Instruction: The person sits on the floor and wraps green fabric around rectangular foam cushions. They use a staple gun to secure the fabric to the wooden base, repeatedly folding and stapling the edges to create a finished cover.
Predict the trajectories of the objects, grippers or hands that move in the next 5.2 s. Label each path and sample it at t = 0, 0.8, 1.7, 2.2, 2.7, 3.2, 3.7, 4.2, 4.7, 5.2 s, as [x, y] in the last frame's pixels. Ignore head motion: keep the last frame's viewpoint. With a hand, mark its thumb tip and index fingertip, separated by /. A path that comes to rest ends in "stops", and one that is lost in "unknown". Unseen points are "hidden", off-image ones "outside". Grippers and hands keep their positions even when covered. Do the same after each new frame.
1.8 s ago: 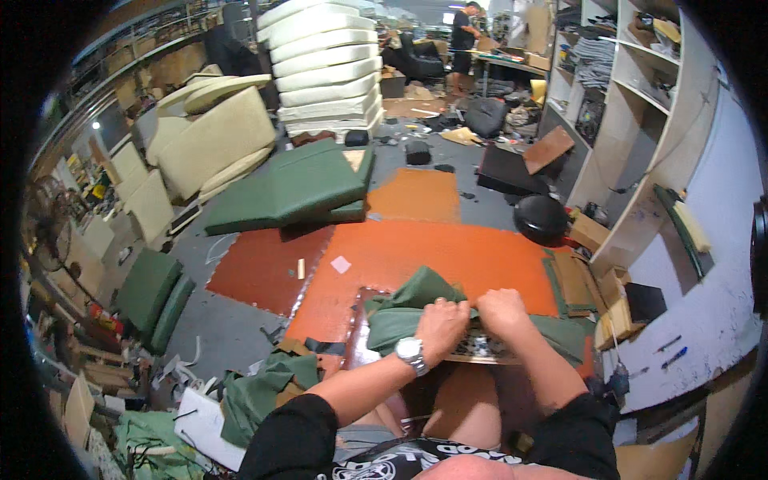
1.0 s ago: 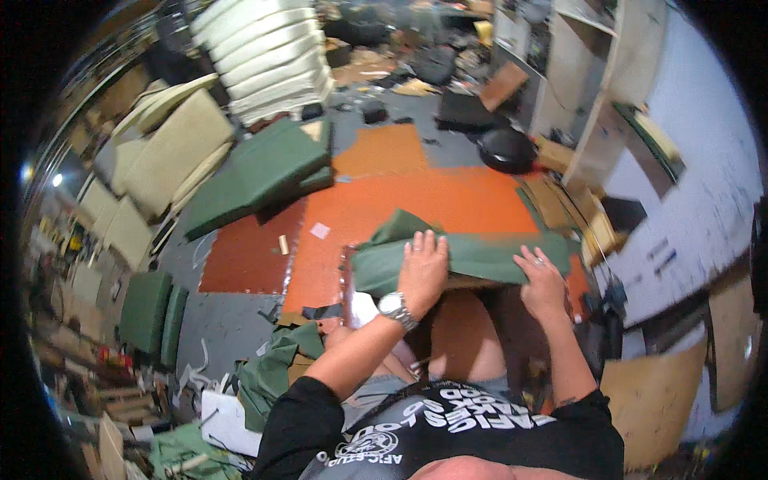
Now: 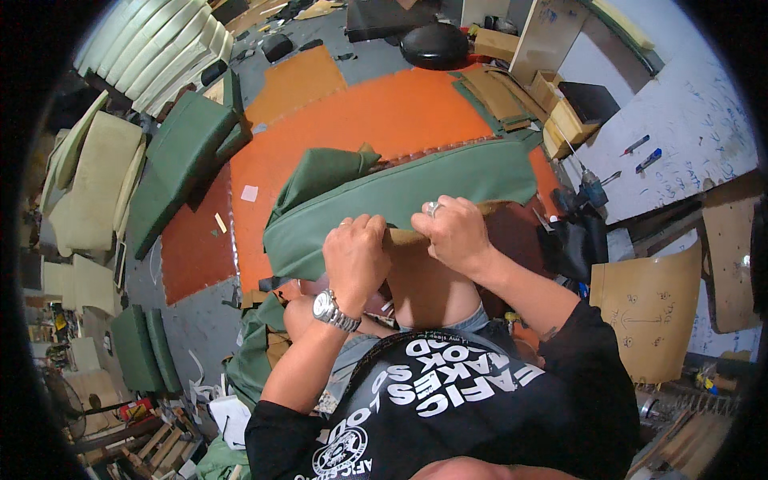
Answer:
green fabric-covered cushion with wooden base: [402, 204] [379, 150] [387, 152] [387, 146] [388, 148] [383, 145] [384, 144] [396, 153] [388, 147] [378, 151]
left hand: [377, 240]/[373, 238] [358, 178]/[356, 174] [381, 167]/[386, 112] [390, 171]/[386, 115] [384, 143]/[382, 112] [382, 150]/[390, 106] [381, 149]/[397, 114] [419, 149]/[390, 98] [414, 145]/[391, 94] [420, 137]/[397, 94]
right hand: [431, 230]/[432, 230] [401, 170]/[408, 173] [459, 134]/[453, 139] [462, 131]/[446, 144] [463, 136]/[454, 126] [427, 126]/[427, 125] [429, 139]/[426, 138] [423, 152]/[412, 153] [501, 298]/[513, 293] [496, 297]/[513, 285]

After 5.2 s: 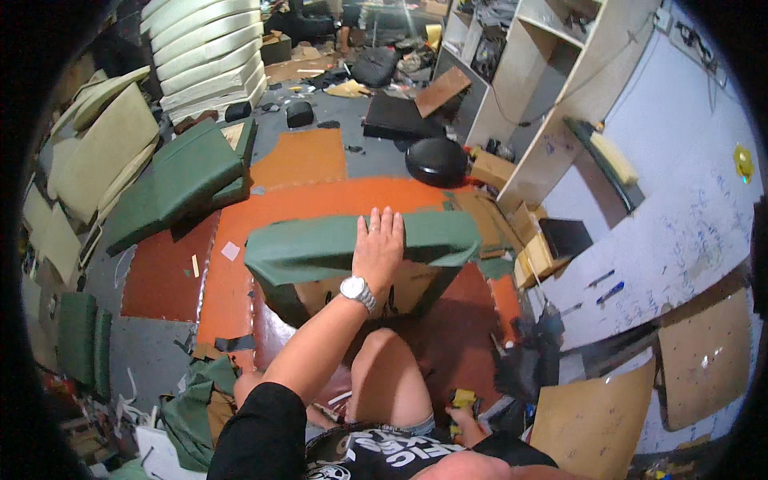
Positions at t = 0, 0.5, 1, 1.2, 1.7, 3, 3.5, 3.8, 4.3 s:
yellow staple gun: [463, 402] [457, 320] [421, 295] [440, 299] [443, 392] hidden [430, 396] [434, 394] [463, 350]
left hand: [403, 257]/[394, 212] [401, 247]/[395, 212] [391, 243]/[392, 210] [397, 261]/[393, 213] [401, 256]/[400, 219] [450, 262]/[440, 211] [448, 250]/[442, 205] stops
right hand: [441, 409]/[460, 400] [438, 326]/[444, 324] [398, 301]/[404, 297] [419, 310]/[423, 305] [445, 288]/[447, 294] [441, 276]/[433, 275] [426, 418]/[440, 408] [419, 417]/[447, 397] [451, 363]/[459, 357]

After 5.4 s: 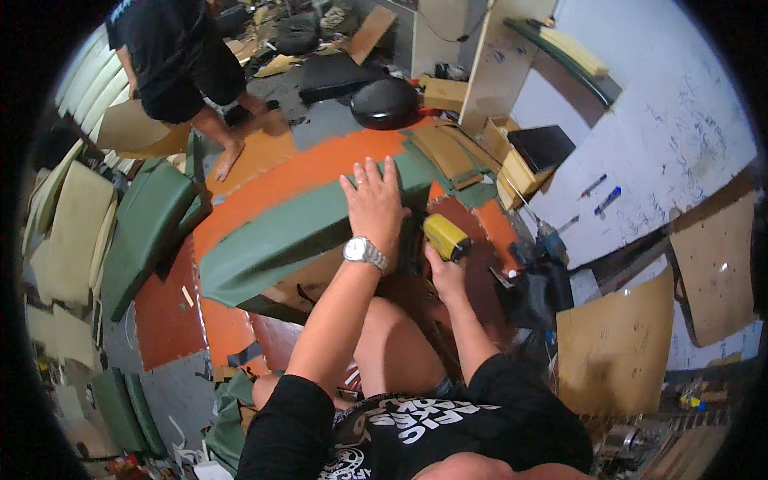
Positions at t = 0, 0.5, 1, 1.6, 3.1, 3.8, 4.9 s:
green fabric-covered cushion with wooden base: [318, 240] [329, 258] [309, 267] [293, 231] [288, 230] [285, 236] [285, 249]
yellow staple gun: [445, 238] [474, 334] hidden hidden hidden [289, 244] [342, 363]
left hand: [400, 209]/[386, 158] [420, 213]/[405, 173] [268, 300]/[228, 265] [271, 262]/[241, 225] [282, 221]/[235, 201] [285, 229]/[237, 205] [252, 297]/[220, 258]
right hand: [427, 246]/[430, 238] [489, 285]/[495, 287] [394, 178]/[432, 169] [281, 224]/[288, 228] [458, 331]/[460, 329] [335, 216]/[344, 212] [364, 280]/[371, 271]

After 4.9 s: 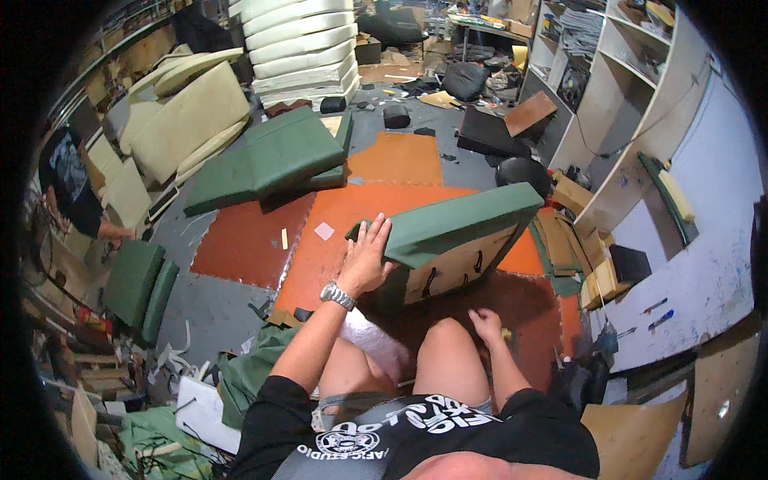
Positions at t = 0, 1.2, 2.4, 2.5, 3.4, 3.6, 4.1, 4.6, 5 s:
green fabric-covered cushion with wooden base: [444, 246] [442, 242] [443, 241] [442, 241] [430, 241] [426, 238] [416, 236] [405, 229] [405, 229]
yellow staple gun: [505, 336] [505, 336] [430, 257] [424, 262] [471, 290] [511, 329] [521, 361] stops
left hand: [390, 267]/[385, 221] [392, 245]/[374, 216] [397, 245]/[380, 212] [397, 245]/[381, 212] [369, 238]/[359, 198] [367, 233]/[353, 195] [358, 222]/[343, 191] [358, 323]/[360, 331] [365, 293]/[361, 294]
right hand: [465, 308]/[471, 305] [470, 327]/[474, 329] [419, 266]/[427, 260] [414, 272]/[423, 266] [469, 304]/[477, 290] [502, 341]/[513, 331] [514, 341]/[516, 338] [537, 297]/[529, 301] [527, 273]/[519, 266]

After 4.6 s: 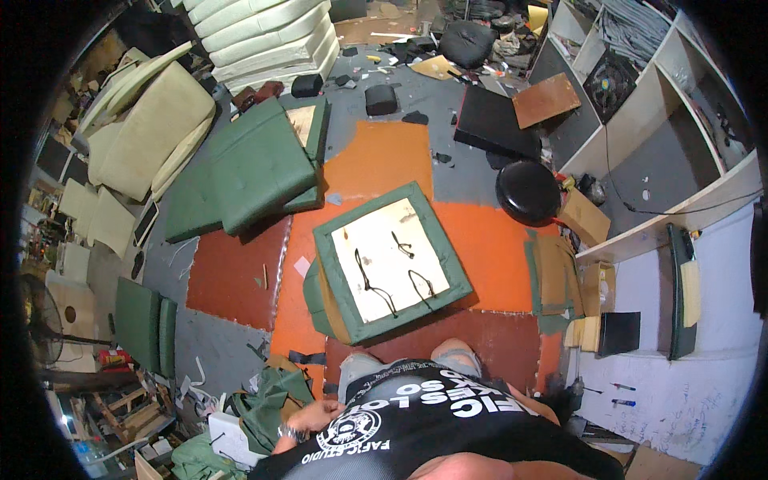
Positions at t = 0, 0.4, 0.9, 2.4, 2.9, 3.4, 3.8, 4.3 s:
left hand: [341, 410]/[343, 414] [343, 397]/[340, 390] [342, 380]/[342, 377] [384, 370]/[383, 366] [386, 375]/[384, 370] [380, 374]/[377, 368] [383, 378]/[380, 371] [382, 370]/[375, 364]
right hand: [501, 394]/[496, 385] [497, 371]/[494, 353] [469, 351]/[461, 334] [475, 378]/[482, 375] [509, 386]/[509, 387] [511, 419]/[514, 420] [608, 339]/[604, 346] [684, 291]/[679, 304]

